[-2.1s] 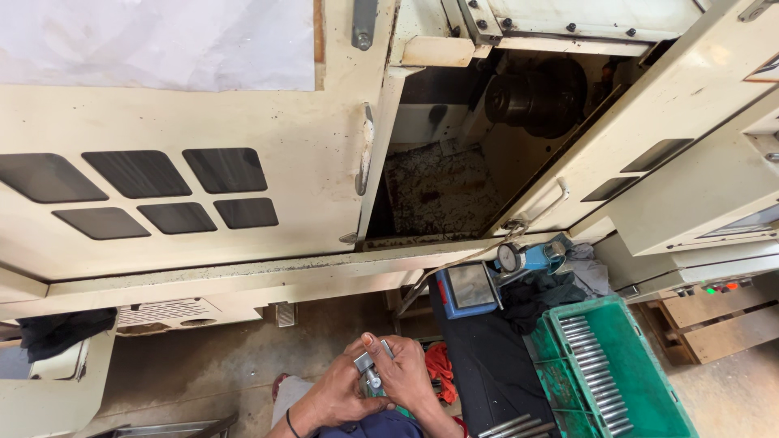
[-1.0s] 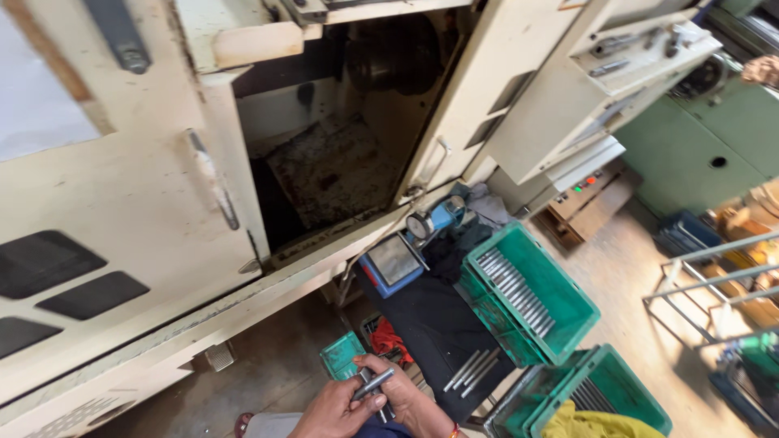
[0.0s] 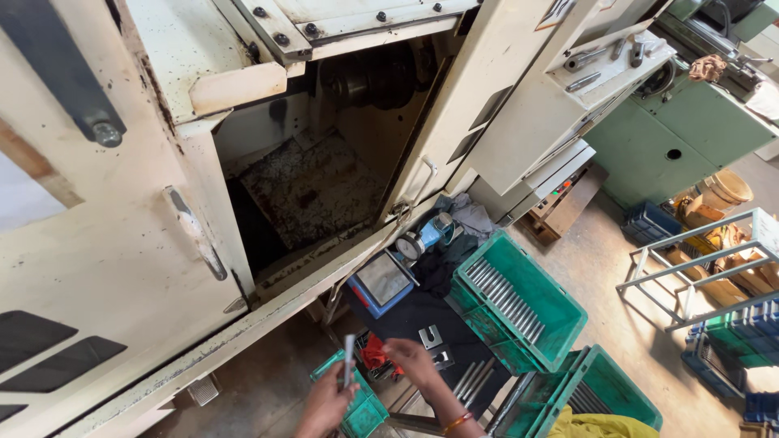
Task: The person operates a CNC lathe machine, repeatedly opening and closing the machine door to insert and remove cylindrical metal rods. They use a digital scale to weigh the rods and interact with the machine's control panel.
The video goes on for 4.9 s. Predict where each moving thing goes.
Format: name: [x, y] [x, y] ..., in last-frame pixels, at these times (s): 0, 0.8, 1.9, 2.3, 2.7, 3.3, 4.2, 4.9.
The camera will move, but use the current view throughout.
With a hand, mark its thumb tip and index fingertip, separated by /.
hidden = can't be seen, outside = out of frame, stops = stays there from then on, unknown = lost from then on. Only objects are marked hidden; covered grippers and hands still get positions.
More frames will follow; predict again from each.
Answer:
machined steel rod: [348, 360] [391, 283] [390, 274] [391, 272] [391, 272] [392, 270] [411, 290] [522, 302]
left hand: [355, 386]/[354, 364] [380, 290]/[381, 288] [384, 282]/[382, 280] [385, 281]/[382, 280] [385, 279]/[383, 279] [386, 278]/[384, 277] [400, 300]/[401, 297] [487, 292]/[484, 297]
right hand: [385, 348]/[385, 340] [384, 283]/[386, 277] [387, 273]/[391, 270] [389, 272]/[392, 267] [389, 272]/[392, 269] [389, 270]/[396, 270] [405, 296]/[406, 290] [504, 300]/[511, 307]

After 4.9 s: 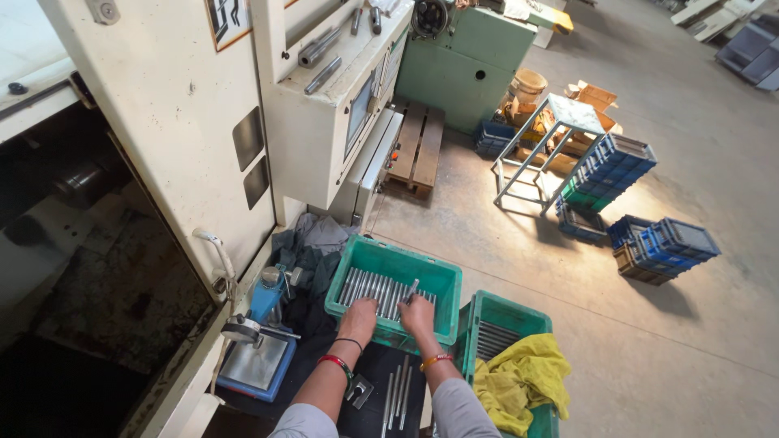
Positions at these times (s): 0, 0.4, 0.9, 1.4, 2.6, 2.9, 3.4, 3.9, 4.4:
machined steel rod: [411, 291] [399, 290] [394, 298] hidden hidden hidden hidden hidden hidden
steel rod: [387, 404] [387, 404] [387, 404] [391, 408] outside outside hidden hidden hidden
left hand: [372, 304]/[375, 309] [369, 310]/[375, 312] [365, 328]/[377, 306] [335, 420]/[335, 408] outside outside outside outside outside
right hand: [394, 299]/[405, 300] [386, 303]/[395, 306] [396, 293]/[398, 290] [381, 412]/[402, 411] outside outside outside outside outside

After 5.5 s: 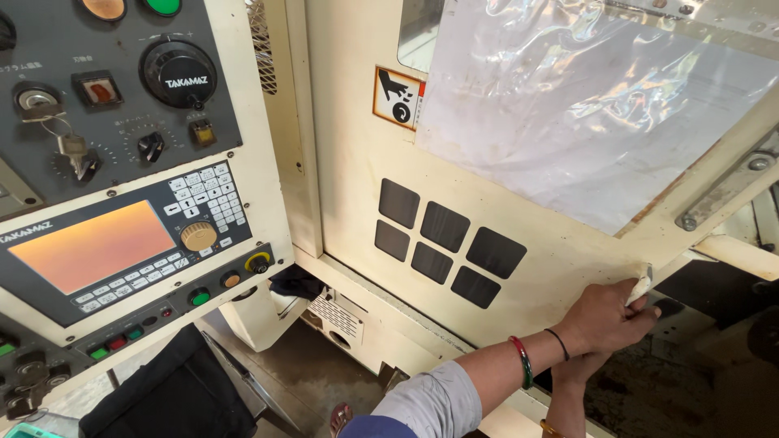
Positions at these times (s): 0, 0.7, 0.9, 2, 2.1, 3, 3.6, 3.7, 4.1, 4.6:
cream sliding machine door: [499, 183] [499, 183] [499, 183] [509, 182] [503, 176] [332, 109] [270, 123] [268, 122] [271, 129] [275, 127]
steel rod: hidden hidden hidden hidden hidden [444, 255] [448, 227] [449, 222] [452, 203] [440, 200]
left hand: [655, 316]/[626, 315] [657, 319]/[631, 312] [658, 320]/[632, 313] [648, 333]/[629, 322] [640, 330]/[621, 319] [398, 198]/[387, 211] [334, 200]/[323, 200] stops
right hand: [613, 328]/[605, 305] [598, 323]/[608, 303] [604, 324]/[609, 306] [566, 348]/[566, 338] [554, 347]/[560, 335] [464, 251]/[475, 258] [454, 181]/[450, 192] [460, 185]/[460, 193] [472, 194]/[487, 199] [461, 191]/[478, 196]

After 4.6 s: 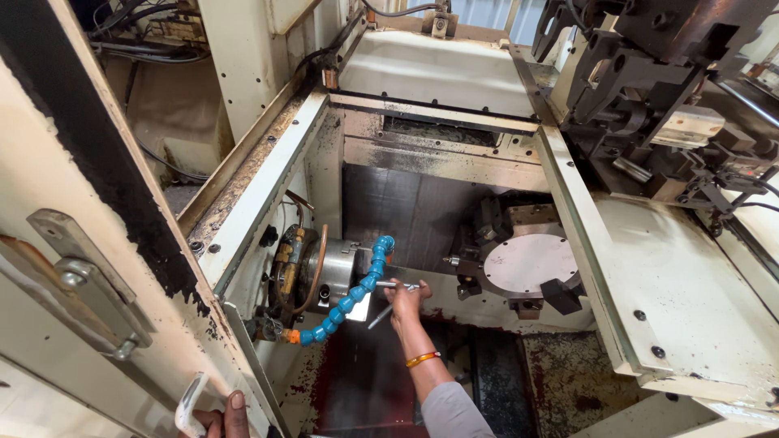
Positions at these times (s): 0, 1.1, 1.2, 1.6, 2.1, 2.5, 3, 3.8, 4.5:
cream sliding machine door: [85, 328] [85, 339] [85, 338] [75, 290] [118, 286] [224, 309] [326, 367] [465, 375] [491, 407]
steel rod: [380, 318] [380, 274] [382, 277] [377, 276] [371, 304] [371, 304] hidden hidden hidden
machined steel rod: [397, 285] [366, 334] [367, 337] [375, 350] outside outside outside outside outside
left hand: [235, 394]/[214, 405] [228, 390]/[205, 403] [228, 388]/[207, 404] [226, 387]/[219, 417] [205, 385]/[202, 418] [287, 404]/[282, 431] outside outside outside
right hand: [397, 281]/[418, 277] [373, 292]/[393, 277] [375, 295]/[394, 280] [373, 300]/[388, 284] outside outside outside outside outside

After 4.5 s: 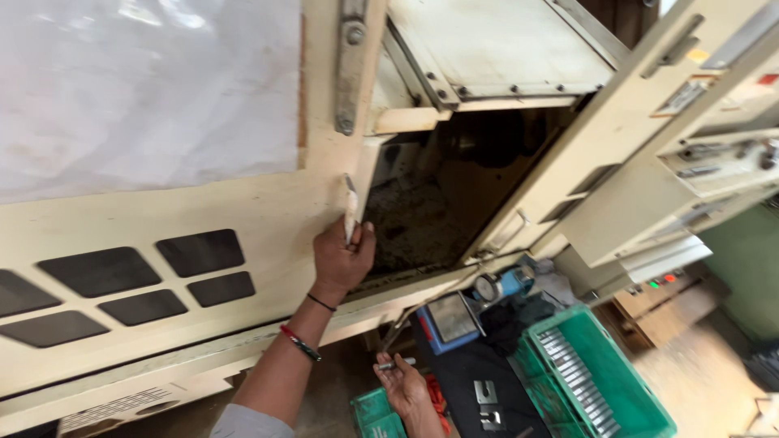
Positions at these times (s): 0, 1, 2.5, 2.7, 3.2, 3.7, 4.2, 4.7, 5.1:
cream sliding machine door: [164, 189] [294, 249] stops
machined steel rod: [397, 364] [426, 366] [458, 312] [458, 313] [460, 315] [464, 310] stops
left hand: [369, 223]/[356, 239] [372, 265]/[342, 234] [446, 319]/[448, 318] [446, 319]/[452, 314] [447, 322]/[450, 317] [451, 316]/[452, 313] stops
right hand: [398, 352]/[389, 352] [418, 367]/[430, 356] [454, 315]/[458, 306] [455, 316]/[457, 310] [457, 316]/[459, 311] [461, 310]/[464, 306] stops

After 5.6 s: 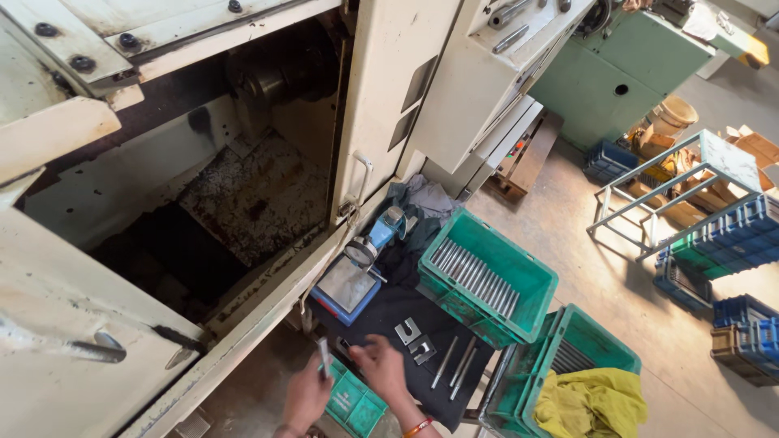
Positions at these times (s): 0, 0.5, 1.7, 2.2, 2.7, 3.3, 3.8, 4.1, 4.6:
machined steel rod: [325, 359] [276, 437] outside outside outside outside outside outside outside
U-shaped steel snap gauge: [408, 331] [402, 334] [375, 393] hidden hidden outside outside outside outside
notched steel snap gauge: [421, 350] [421, 350] [375, 406] hidden hidden outside outside outside outside
left hand: [333, 376]/[328, 351] outside/[285, 426] [259, 437]/[249, 429] unknown
right hand: [356, 351]/[371, 336] [390, 345]/[407, 326] [359, 397]/[370, 389] unknown

